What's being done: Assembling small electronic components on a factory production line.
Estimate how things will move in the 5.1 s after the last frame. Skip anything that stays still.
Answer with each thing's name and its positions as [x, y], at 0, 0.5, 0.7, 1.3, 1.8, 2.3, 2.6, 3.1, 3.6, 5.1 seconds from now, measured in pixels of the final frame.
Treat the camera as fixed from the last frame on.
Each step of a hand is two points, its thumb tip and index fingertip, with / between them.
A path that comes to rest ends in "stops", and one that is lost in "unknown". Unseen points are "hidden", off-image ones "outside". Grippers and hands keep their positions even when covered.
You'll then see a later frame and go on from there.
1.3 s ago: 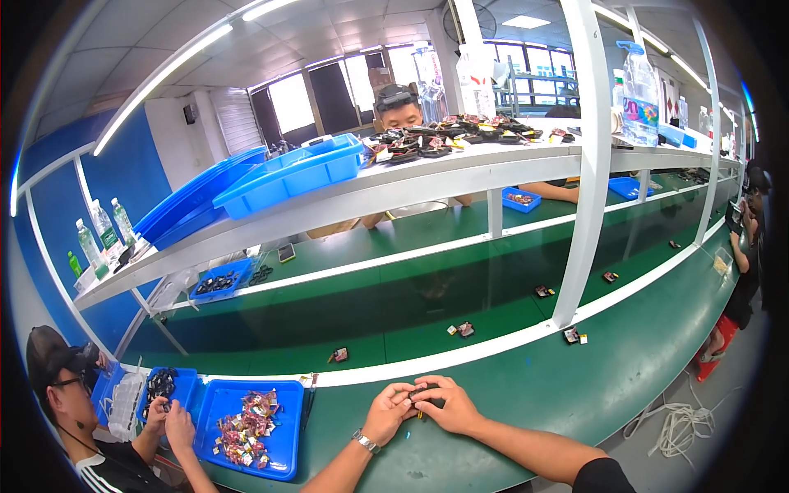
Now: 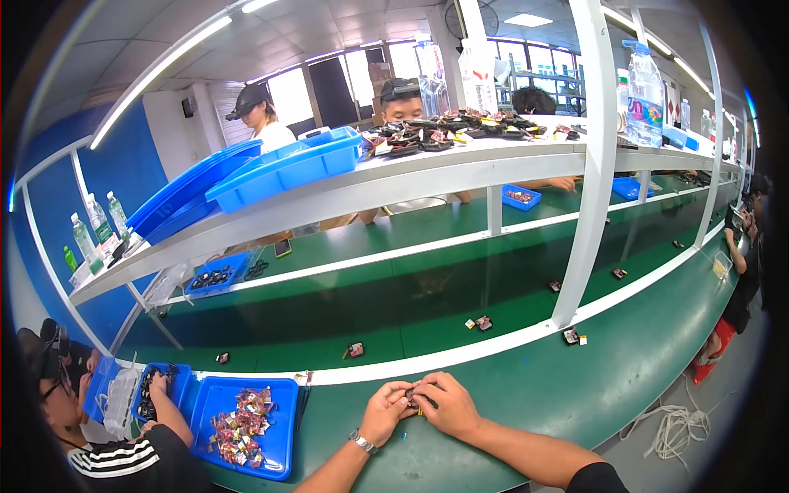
small black electronic module with wires: [412, 398] [414, 403] [415, 402] [418, 394] [429, 349] stops
small black electronic module with wires: [483, 323] [483, 323] [483, 323] [483, 323] [490, 326] [492, 327] [402, 425] [396, 417] [399, 413] [411, 400]
right hand: [419, 400]/[419, 392] [417, 400]/[420, 393] [416, 399]/[419, 395] [422, 380]/[425, 372] [473, 320]/[481, 304] [487, 333]/[502, 310] [427, 408]/[413, 374] [426, 408]/[416, 401] [415, 410]/[413, 403] [411, 409]/[407, 400]

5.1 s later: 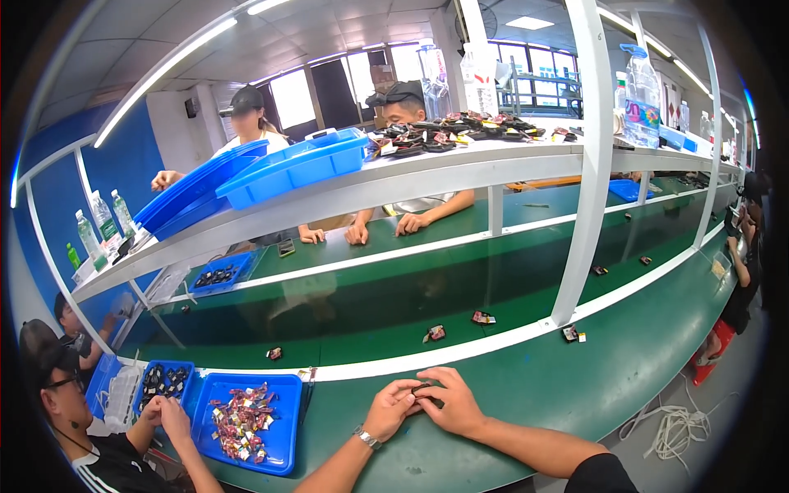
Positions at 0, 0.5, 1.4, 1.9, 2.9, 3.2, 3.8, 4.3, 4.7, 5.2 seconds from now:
small black electronic module with wires: [422, 389] [419, 390] [417, 392] [422, 397] [403, 337] stops
small black electronic module with wires: [435, 333] [435, 333] [435, 333] [435, 333] [435, 333] [435, 333] [496, 334] [381, 413] [370, 403] [377, 403]
left hand: [412, 396]/[416, 385] [412, 398]/[416, 385] [414, 394]/[419, 382] [415, 394]/[419, 385] [379, 330]/[378, 326] [378, 335]/[372, 333] [388, 385]/[391, 381] [402, 389]/[417, 395] [404, 391]/[416, 383] [410, 395]/[418, 385]
right hand: [421, 402]/[417, 394] [421, 403]/[417, 395] [426, 398]/[424, 389] [424, 395]/[422, 386] [474, 340]/[474, 333] [481, 339]/[485, 323] [486, 327]/[500, 307] [426, 408]/[410, 378] [432, 400]/[415, 384] [424, 403]/[421, 397]

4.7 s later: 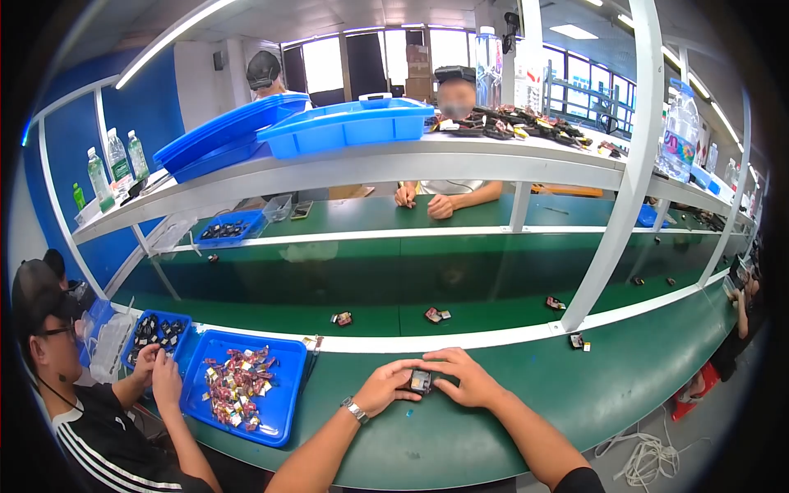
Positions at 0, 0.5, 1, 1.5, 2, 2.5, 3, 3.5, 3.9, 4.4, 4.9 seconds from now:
right hand: [437, 385]/[423, 366] [428, 386]/[426, 380] [426, 386]/[425, 382] [422, 386]/[420, 380] [422, 385]/[419, 378] [419, 385]/[416, 377] [419, 385]/[413, 376] [420, 386]/[412, 375] [423, 380]/[420, 371] stops

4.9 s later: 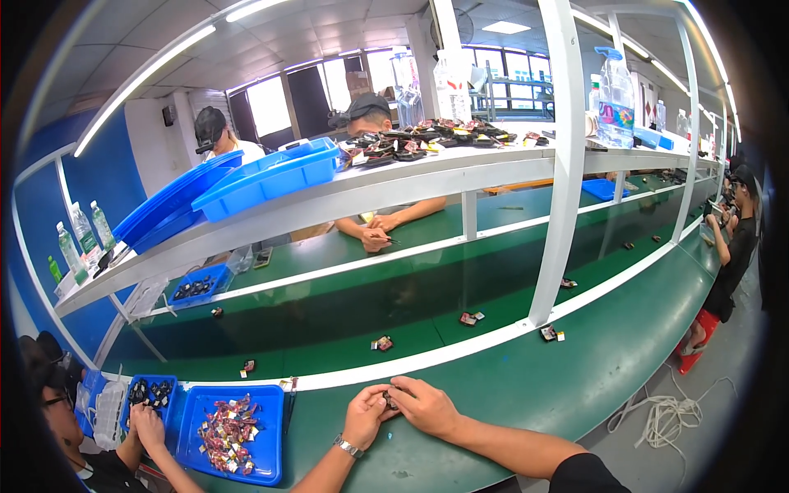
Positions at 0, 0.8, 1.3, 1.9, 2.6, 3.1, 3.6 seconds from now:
small black electronic module with wires: [391, 399] [385, 400] [401, 389] [429, 324] [490, 303] stops
small black electronic module with wires: [383, 343] [383, 343] [383, 343] [383, 343] [381, 349] [362, 406] [383, 387]
right hand: [397, 401]/[394, 393] [400, 402]/[398, 397] [393, 409]/[393, 396] [446, 324]/[452, 305] [429, 342]/[433, 321] [405, 407]/[389, 388] [403, 399]/[395, 389]

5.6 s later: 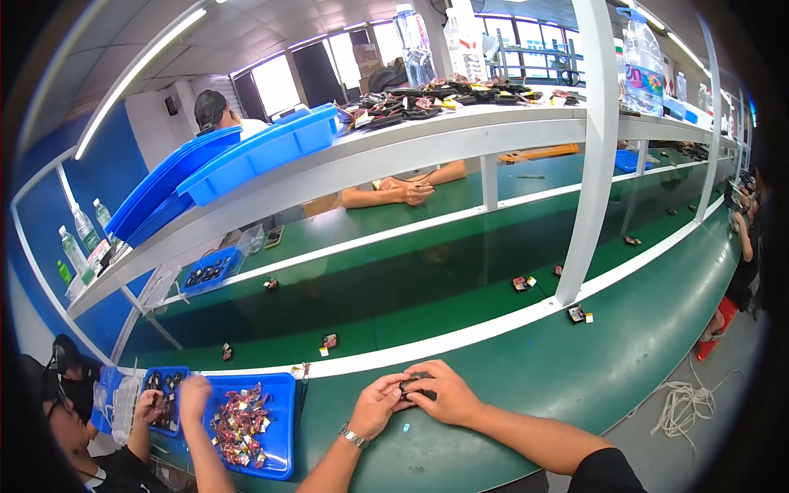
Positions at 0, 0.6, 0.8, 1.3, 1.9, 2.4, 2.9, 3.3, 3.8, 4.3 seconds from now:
small black electronic module with wires: [412, 385] [410, 385] [410, 385] [410, 386] [409, 389] [412, 389] [409, 392] [411, 391] [418, 383] [463, 303]
right hand: [412, 397]/[407, 391] [411, 397]/[405, 389] [411, 396]/[404, 389] [415, 389]/[412, 382] [413, 389]/[411, 381] [416, 386]/[414, 377] [414, 388]/[411, 382] [416, 388]/[413, 381] [426, 373]/[423, 366] [417, 312]/[430, 299]

